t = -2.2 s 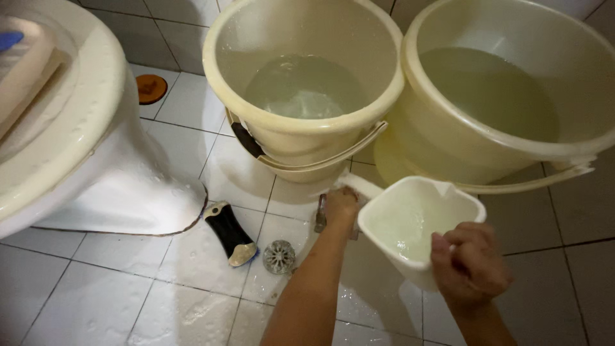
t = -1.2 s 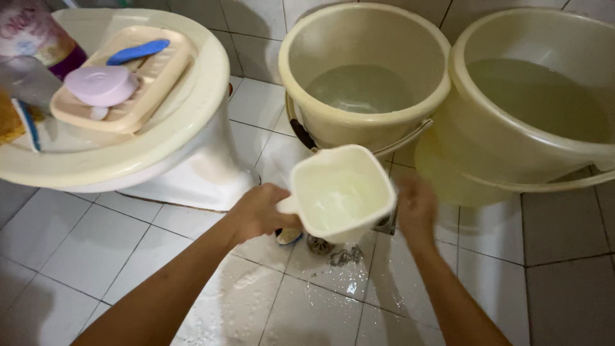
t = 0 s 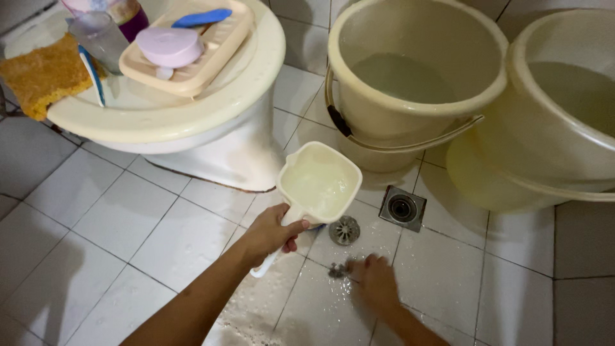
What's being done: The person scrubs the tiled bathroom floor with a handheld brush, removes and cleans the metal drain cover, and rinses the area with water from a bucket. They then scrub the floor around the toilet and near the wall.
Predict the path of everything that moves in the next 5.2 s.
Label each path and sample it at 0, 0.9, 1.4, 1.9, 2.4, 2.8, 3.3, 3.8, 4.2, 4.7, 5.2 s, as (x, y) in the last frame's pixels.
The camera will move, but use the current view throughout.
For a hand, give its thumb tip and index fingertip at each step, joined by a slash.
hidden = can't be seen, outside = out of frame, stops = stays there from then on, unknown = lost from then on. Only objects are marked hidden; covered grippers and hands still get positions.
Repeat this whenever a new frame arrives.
white plastic water dipper: (318, 185) (353, 179) (366, 176) (366, 184) (373, 191) (371, 188) (364, 187) (367, 189) (338, 189) (335, 194) (336, 194)
round metal drain cover: (344, 230) (343, 231) (362, 232) (388, 225) (403, 221) (411, 210) (405, 204) (408, 209) (382, 219) (388, 217) (400, 221)
left hand: (308, 223)/(301, 223) (338, 213)/(324, 206) (350, 209)/(335, 206) (349, 218)/(333, 209) (361, 222)/(352, 210) (359, 216)/(351, 207) (354, 218)/(342, 208) (356, 220)/(339, 219) (332, 223)/(313, 223) (328, 228)/(309, 228) (327, 229)/(310, 231)
right hand: (362, 270)/(352, 258) (340, 251)/(343, 220) (356, 242)/(361, 223) (398, 231)/(398, 227) (409, 216)/(410, 212) (421, 210)/(424, 208) (406, 211)/(412, 208) (413, 207)/(418, 208) (392, 232)/(393, 227) (397, 232)/(399, 229) (413, 231)/(414, 231)

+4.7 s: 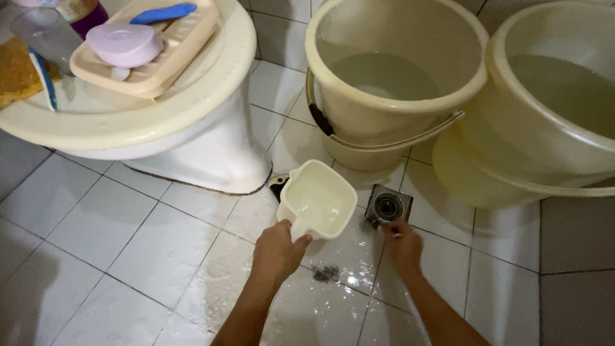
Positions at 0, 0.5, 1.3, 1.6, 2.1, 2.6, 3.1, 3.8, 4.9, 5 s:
white plastic water dipper: (317, 201) (318, 201) (322, 206) (324, 207) (327, 210) (321, 208) stops
round metal drain cover: (374, 221) (386, 225) (394, 243) (392, 248) (374, 243) (362, 239) (364, 238) (366, 238) stops
right hand: (385, 235)/(387, 232) (401, 233)/(402, 233) (408, 252)/(405, 240) (415, 252)/(405, 238) (380, 250)/(375, 234) (367, 240)/(364, 235) (368, 225)/(369, 224) (334, 279)/(330, 268) (380, 244)/(382, 239) (379, 241)/(379, 239)

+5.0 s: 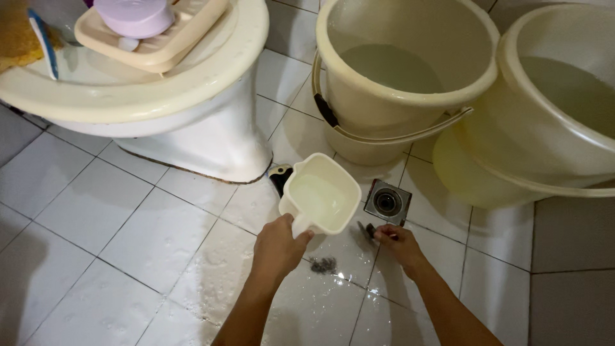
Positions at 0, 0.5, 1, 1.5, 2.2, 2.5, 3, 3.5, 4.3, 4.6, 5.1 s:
white plastic water dipper: (322, 195) (324, 196) (318, 204) (310, 205) (309, 203) (309, 201) (313, 198) (340, 194) (336, 182) (322, 184) (318, 186)
round metal drain cover: (369, 234) (375, 231) (385, 230) (385, 230) (385, 230) (385, 230) (385, 230) (381, 226) (418, 203) (407, 207) (404, 200)
left hand: (312, 233)/(296, 232) (314, 235)/(297, 233) (301, 242)/(284, 229) (292, 245)/(275, 234) (292, 243)/(274, 234) (291, 242)/(273, 232) (296, 238)/(277, 224) (329, 229)/(311, 217) (327, 219)/(312, 217) (314, 222)/(301, 222) (309, 224)/(294, 225)
right hand: (378, 235)/(378, 233) (391, 240)/(389, 224) (347, 242)/(338, 243) (329, 274)/(319, 254) (329, 261)/(319, 249) (338, 266)/(325, 256) (370, 262)/(372, 249) (385, 227)/(384, 227) (423, 213)/(421, 210) (414, 219)/(413, 216) (394, 222)/(395, 222)

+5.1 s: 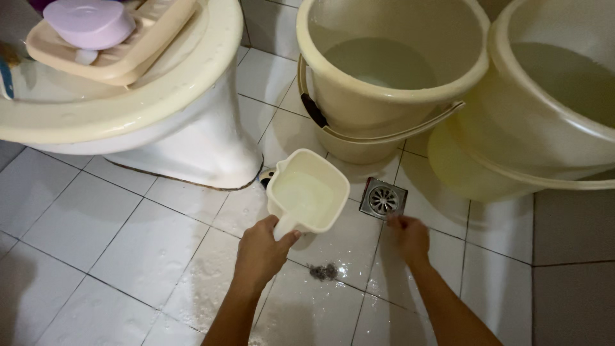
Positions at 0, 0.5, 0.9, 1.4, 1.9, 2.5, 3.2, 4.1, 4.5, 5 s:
white plastic water dipper: (307, 192) (327, 155) (373, 66) (332, 137) (372, 38) (395, 55) (391, 59) (371, 50) stops
dark clump of hair and dirt: (323, 272) (323, 272) (323, 272) (323, 272) (323, 272) (323, 272) (323, 272) (322, 269) (277, 243) (191, 282)
left hand: (300, 234)/(285, 235) (312, 213)/(300, 219) (362, 149)/(343, 139) (320, 208)/(308, 204) (365, 111)/(366, 118) (413, 81)/(388, 76) (397, 80)/(376, 59) (311, 269)/(316, 268) (274, 243)/(274, 246) (194, 278)/(193, 280)
right hand: (393, 221)/(394, 220) (396, 227)/(395, 207) (382, 223)/(382, 229) (378, 261)/(373, 244) (381, 175)/(374, 169) (365, 186)/(367, 187) (357, 271)/(357, 260) (349, 254)/(341, 244) (330, 248)/(320, 239) (297, 257)/(293, 248)

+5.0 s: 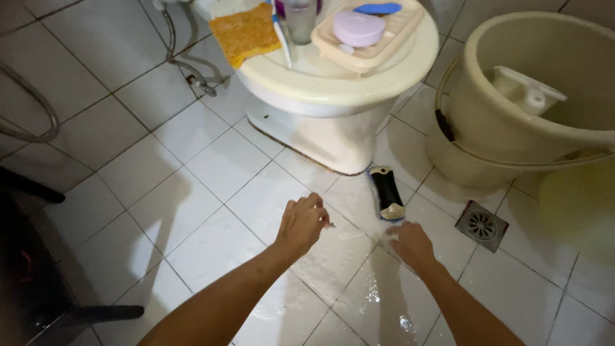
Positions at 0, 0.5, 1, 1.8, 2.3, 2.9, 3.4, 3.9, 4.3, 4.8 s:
black and cream scrub brush: (386, 192) (386, 192) (386, 192) (386, 192) (386, 192) (386, 192) (386, 192) (386, 192) (386, 192) (316, 217)
dark clump of hair and dirt: (330, 224) (264, 225) (87, 304) hidden hidden hidden hidden hidden hidden hidden
clear round plastic container: hidden hidden hidden outside outside outside outside (201, 270) (232, 211) (237, 202)
left hand: (326, 224)/(325, 225) (266, 225)/(266, 227) (106, 301)/(104, 301) outside outside outside outside (170, 277)/(172, 274) (212, 224)/(213, 222) (225, 217)/(219, 215)
right hand: (390, 243)/(387, 234) (320, 227)/(312, 219) (144, 282)/(136, 279) outside outside (162, 256)/(154, 255) (274, 229)/(269, 225) (213, 240)/(199, 232) (297, 190)/(293, 171) (313, 225)/(307, 207)

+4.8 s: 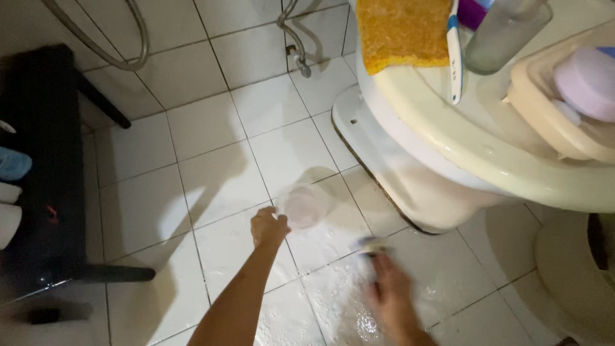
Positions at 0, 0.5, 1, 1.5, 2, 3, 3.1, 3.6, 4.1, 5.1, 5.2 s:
black and cream scrub brush: (375, 258) (383, 199) (383, 196) (380, 197) (362, 179) (391, 202) (415, 232) (453, 254) (481, 250) outside outside
left hand: (281, 216)/(275, 210) (281, 219)/(255, 204) (299, 244)/(294, 214) (304, 237)/(305, 206) (317, 213)/(315, 186) (322, 223)/(326, 198) (327, 228)/(333, 204) (332, 244)/(339, 230) (339, 240)/(347, 221) (445, 296)/(468, 288) (447, 316)/(471, 311)
right hand: (377, 274)/(379, 251) (378, 225)/(375, 207) (377, 215)/(367, 200) (380, 220)/(368, 202) (367, 205)/(357, 190) (387, 232)/(381, 213) (408, 262)/(402, 241) (454, 279)/(447, 265) (468, 274)/(467, 255) outside outside

